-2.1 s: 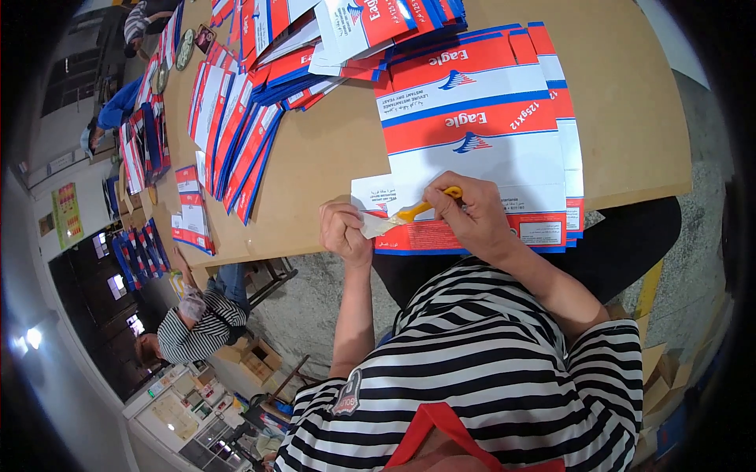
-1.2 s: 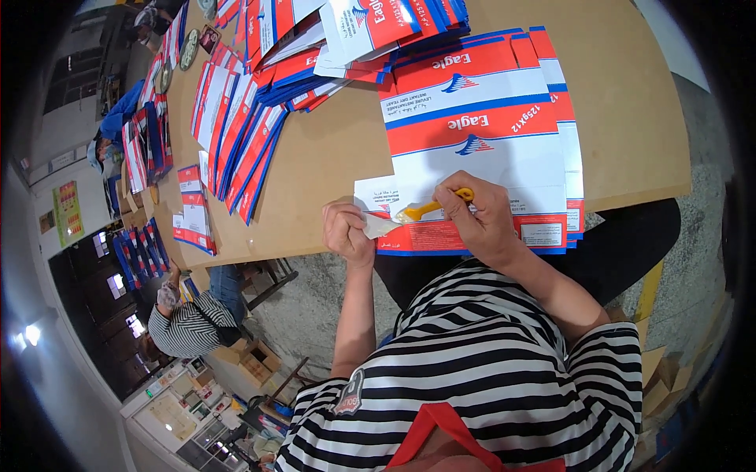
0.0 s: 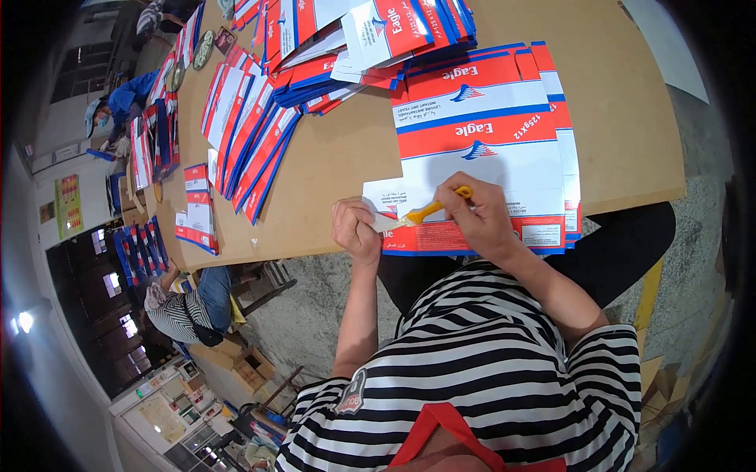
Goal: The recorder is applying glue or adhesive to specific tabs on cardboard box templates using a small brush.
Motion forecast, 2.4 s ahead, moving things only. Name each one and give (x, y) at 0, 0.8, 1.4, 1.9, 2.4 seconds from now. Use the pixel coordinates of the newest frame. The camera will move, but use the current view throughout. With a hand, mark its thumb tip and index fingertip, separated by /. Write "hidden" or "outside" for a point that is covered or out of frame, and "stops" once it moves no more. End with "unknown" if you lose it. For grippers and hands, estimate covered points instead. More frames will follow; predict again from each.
small yellow glue brush: (433, 206) (449, 196) (521, 144) (369, 146) (282, 142)
red, white and blue Eagle box template: (478, 153) (479, 150) (475, 161) (428, 203) (352, 220)
left hand: (364, 210)/(368, 217) (363, 202)/(372, 201) (414, 244)/(391, 192) (368, 261)/(369, 229) (332, 302)/(319, 277)
right hand: (443, 191)/(443, 200) (470, 171)/(462, 185) (558, 140)/(542, 142) (416, 102)/(400, 115) (293, 111)/(298, 121)

